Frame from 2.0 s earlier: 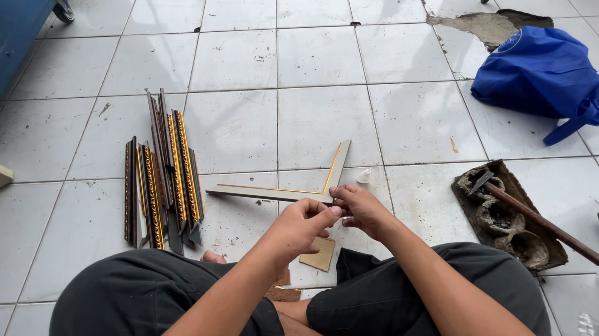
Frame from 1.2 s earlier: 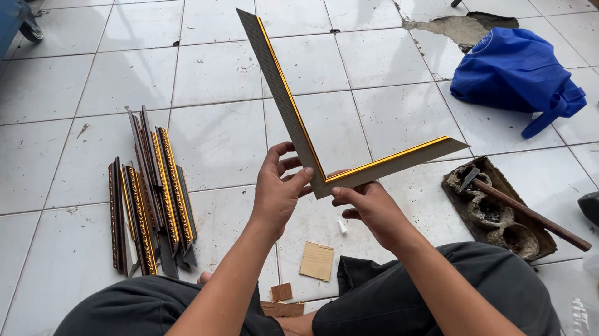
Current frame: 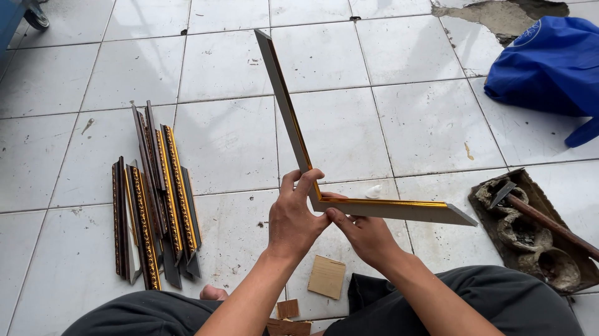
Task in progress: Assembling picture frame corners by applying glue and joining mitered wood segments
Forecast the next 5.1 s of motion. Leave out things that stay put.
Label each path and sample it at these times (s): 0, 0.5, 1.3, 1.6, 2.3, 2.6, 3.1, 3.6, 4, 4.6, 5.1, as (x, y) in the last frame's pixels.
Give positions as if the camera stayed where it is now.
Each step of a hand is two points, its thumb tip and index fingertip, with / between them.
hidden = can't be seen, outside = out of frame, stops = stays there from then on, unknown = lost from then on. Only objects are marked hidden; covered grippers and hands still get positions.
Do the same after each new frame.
small white glue bottle: (373, 191) (373, 191) (364, 208) (357, 216) (358, 214) (359, 213) (358, 212) (358, 212) (359, 211) (370, 199) hidden
left hand: (329, 211)/(322, 172) (314, 215)/(316, 185) (323, 209)/(324, 196) (323, 209)/(328, 196) (326, 213)/(332, 202) (325, 214)/(333, 202) (325, 217)/(332, 203) (325, 217)/(333, 202) (324, 218)/(334, 202) (324, 217)/(334, 202) (326, 215)/(331, 197)
right hand: (324, 211)/(322, 192) (394, 191)/(399, 172) (354, 219)/(353, 211) (350, 227)/(346, 221) (351, 226)/(348, 221) (351, 225)/(349, 220) (349, 223)/(347, 219) (350, 222)/(347, 219) (350, 221)/(348, 218) (358, 202)/(358, 200) (369, 222)/(362, 211)

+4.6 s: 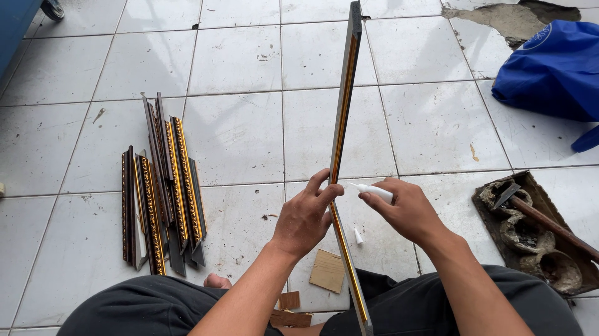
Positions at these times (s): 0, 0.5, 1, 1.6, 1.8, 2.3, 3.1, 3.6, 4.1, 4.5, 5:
L-shaped gray and gold frame corner: (332, 202) (330, 200) (317, 189) (332, 193) (337, 204) (340, 207) (337, 207) (338, 205) (340, 192) (330, 181) (325, 202)
small white glue bottle: (375, 192) hidden hidden (371, 210) (371, 210) (371, 210) (371, 210) (371, 210) (371, 210) (371, 210) (360, 201)
left hand: (329, 209)/(340, 194) (331, 207)/(337, 189) (325, 198)/(322, 175) (346, 187)/(310, 153) (322, 171)/(306, 161) (326, 178)/(317, 178) (331, 178)/(321, 179) (325, 179)/(305, 177) (340, 209)/(338, 176) (297, 178)/(284, 171) (290, 191)/(266, 190)
right hand: (364, 195)/(364, 194) (373, 217)/(367, 205) (387, 203)/(378, 166) (380, 174)/(369, 192) (387, 173)/(379, 185) (382, 175)/(377, 188) (378, 174)/(376, 190) (376, 170)/(374, 186) (348, 189)/(338, 177) (390, 195)/(375, 171) (352, 207)/(350, 208)

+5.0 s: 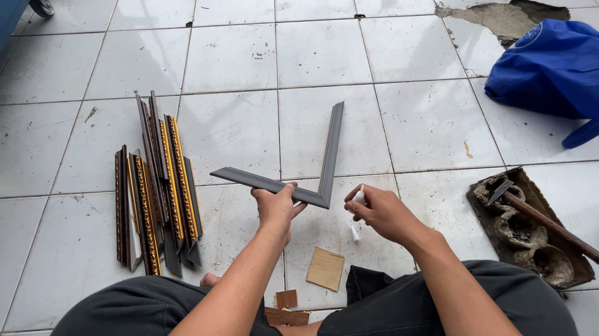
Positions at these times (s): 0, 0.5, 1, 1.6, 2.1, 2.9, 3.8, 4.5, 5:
L-shaped gray and gold frame corner: (324, 200) (325, 198) (326, 198) (326, 199) (326, 201) (323, 197) (318, 193) (345, 192) (345, 197)
small white glue bottle: (358, 198) (349, 206) (350, 204) (354, 207) (354, 209) (370, 203) stops
left hand: (289, 189)/(265, 187) (289, 189)/(266, 188) (289, 189)/(266, 188) (290, 190)/(266, 190) (289, 189)/(266, 189) (282, 186)/(260, 186) (276, 184)/(255, 186) (330, 172)/(324, 159) (313, 173)/(314, 172)
right hand: (350, 204)/(349, 205) (343, 216)/(346, 218) (343, 214)/(346, 217) (346, 214)/(355, 225) (345, 216)/(359, 228) (394, 202)/(373, 183) (326, 202)/(325, 202) (330, 197)/(336, 187) (359, 175)/(341, 176)

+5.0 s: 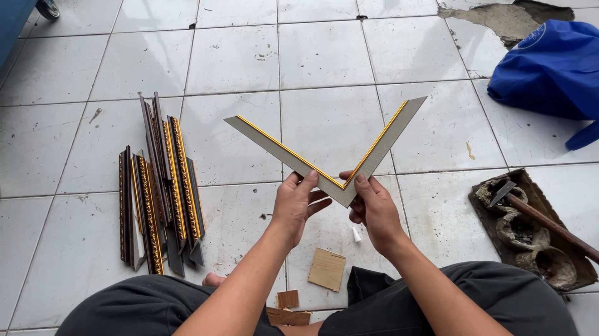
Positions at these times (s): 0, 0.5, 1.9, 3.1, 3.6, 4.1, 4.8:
L-shaped gray and gold frame corner: (345, 197) (339, 196) (315, 189) stops
left hand: (314, 173)/(315, 172) (308, 172)/(307, 175) (308, 191)/(297, 182) (323, 218)/(326, 206) (229, 149)/(229, 180) (205, 187)/(194, 183) (137, 187)/(156, 185)
right hand: (359, 175)/(341, 175) (353, 175)/(341, 187) (335, 207)/(329, 201) (330, 217)/(328, 213) (313, 235)/(312, 236) (166, 254)/(171, 252) (75, 258)/(92, 245)

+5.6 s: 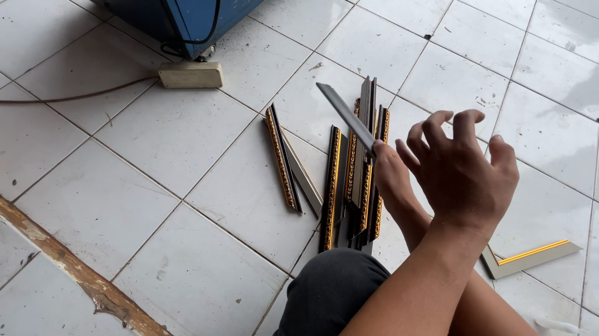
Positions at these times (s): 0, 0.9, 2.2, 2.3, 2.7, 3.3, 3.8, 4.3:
short gray molding with gold edge: (348, 117) (470, 144) (502, 163) (501, 164) (501, 165) (503, 163) (500, 160) (511, 142)
long dark molding with ornate gold trim: (331, 189) (331, 189) (319, 192) (316, 193) (311, 197) stops
long dark brown molding with ornate gold trim: (356, 147) (356, 147) (352, 136) (349, 135) (346, 133) (343, 124) (340, 124) (322, 123)
short brown molding with ornate gold trim: (371, 119) (371, 119) (371, 119) (363, 118) (362, 119) (364, 116) (356, 117) (356, 117)
black molding with ornate gold trim: (368, 182) (370, 168) (366, 156) (366, 157) (365, 155) (369, 163) (357, 177) (357, 177)
dark molding with bright ornate gold trim: (379, 177) (385, 159) (396, 166) (393, 172) stops
plain dark gray molding: hidden hidden (384, 168) (384, 168) (384, 168) (385, 181) (375, 193) (375, 193)
left hand: (492, 137)/(477, 118) (503, 169)/(463, 153) (521, 185)/(482, 173) (521, 185)/(481, 174) (520, 185)/(480, 173) (524, 186)/(482, 173) (520, 184)/(481, 171) (527, 174)/(494, 155)
right hand: (358, 152)/(354, 171) (366, 216)/(368, 193) (323, 245)/(339, 196) (323, 246)/(335, 191) (317, 238)/(337, 189) (329, 228)/(339, 180) (333, 222)/(347, 192) (405, 204)/(403, 194)

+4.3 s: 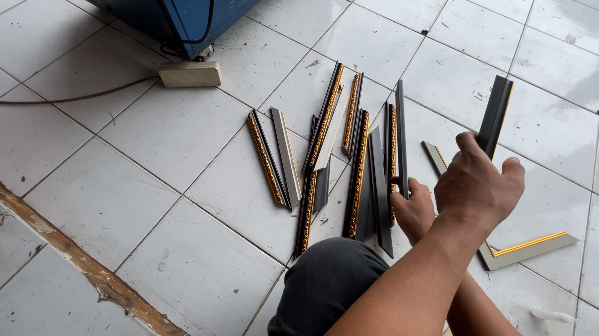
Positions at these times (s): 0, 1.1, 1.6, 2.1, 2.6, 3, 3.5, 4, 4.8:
L-shaped gray and gold frame corner: (491, 262) (491, 262) (491, 262) (491, 262) (491, 262) (491, 262) (491, 262) (501, 252) (526, 252)
short gray molding with gold edge: (490, 129) (493, 142) (541, 231) (550, 315) outside outside outside (597, 277) (569, 268)
long gray molding with gold edge: (402, 149) (425, 197) (417, 194) (417, 194) (417, 194) (417, 194) (418, 206) (396, 236) (403, 245)
left hand: (505, 159)/(476, 142) (519, 169)/(475, 149) (518, 252)/(512, 223) (515, 294)/(544, 290) (593, 272)/(555, 259) outside (503, 280)/(523, 258) (500, 282)/(512, 269) (515, 307)/(521, 294)
right hand: (395, 195)/(394, 186) (451, 252)/(465, 223) (588, 319)/(586, 302) outside outside/(570, 324) (578, 313)/(558, 323) (570, 305)/(556, 313) (573, 310)/(561, 308) (564, 317)/(551, 317)

